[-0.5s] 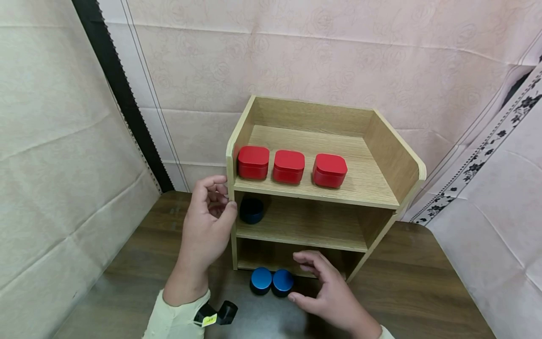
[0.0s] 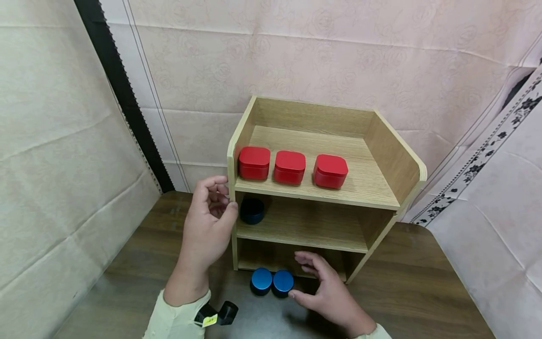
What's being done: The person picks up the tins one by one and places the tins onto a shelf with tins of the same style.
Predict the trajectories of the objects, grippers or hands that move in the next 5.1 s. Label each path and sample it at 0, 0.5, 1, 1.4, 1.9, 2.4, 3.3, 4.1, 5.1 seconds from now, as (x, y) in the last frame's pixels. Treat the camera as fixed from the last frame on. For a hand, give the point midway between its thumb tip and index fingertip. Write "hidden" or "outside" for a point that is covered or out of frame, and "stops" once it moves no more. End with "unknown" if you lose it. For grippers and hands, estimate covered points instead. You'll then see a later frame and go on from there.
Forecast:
right hand: (291, 272) (289, 275) (285, 279) (282, 281) (280, 283) (280, 282) (281, 280) (281, 279) (286, 281)

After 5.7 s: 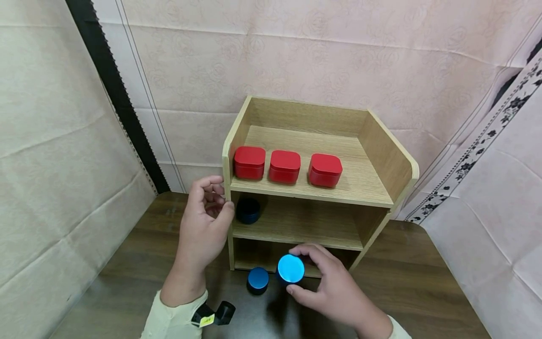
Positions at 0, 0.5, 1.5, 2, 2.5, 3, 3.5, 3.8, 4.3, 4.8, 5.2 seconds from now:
round blue tin: (290, 270) (292, 258) (287, 224) (282, 214) (277, 212) stops
right hand: (285, 270) (287, 258) (284, 224) (281, 212) (275, 211) (275, 212) (274, 211) (279, 209) (283, 215) (286, 235) (284, 251)

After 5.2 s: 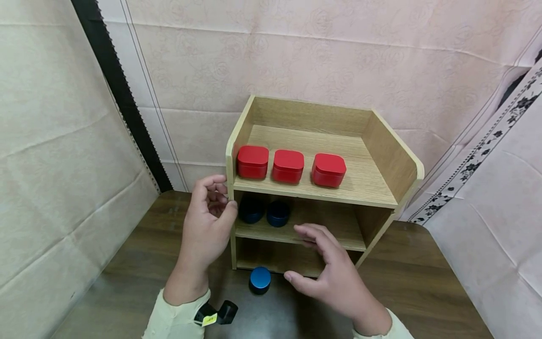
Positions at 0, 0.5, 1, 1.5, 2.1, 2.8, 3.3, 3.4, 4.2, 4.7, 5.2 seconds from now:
right hand: (287, 251) (275, 270) (270, 271) (268, 273) (264, 278) (261, 279) (261, 280) (261, 281) (261, 283) stops

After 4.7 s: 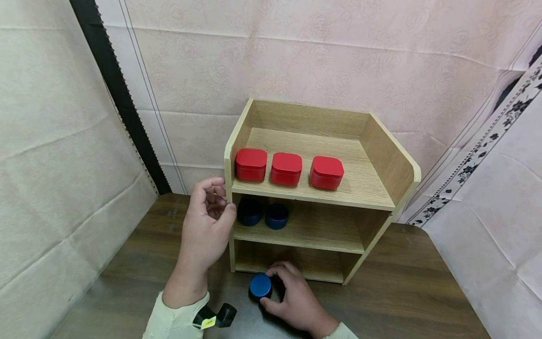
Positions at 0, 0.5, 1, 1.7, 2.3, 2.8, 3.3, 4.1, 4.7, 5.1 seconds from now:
round blue tin: (260, 287) (262, 287) (266, 282) (270, 277) (274, 276) (283, 267) (297, 249) (307, 224) (308, 218) (305, 219)
right hand: (261, 287) (263, 287) (267, 281) (271, 277) (275, 278) (285, 267) (298, 249) (309, 223) (310, 216) (308, 219)

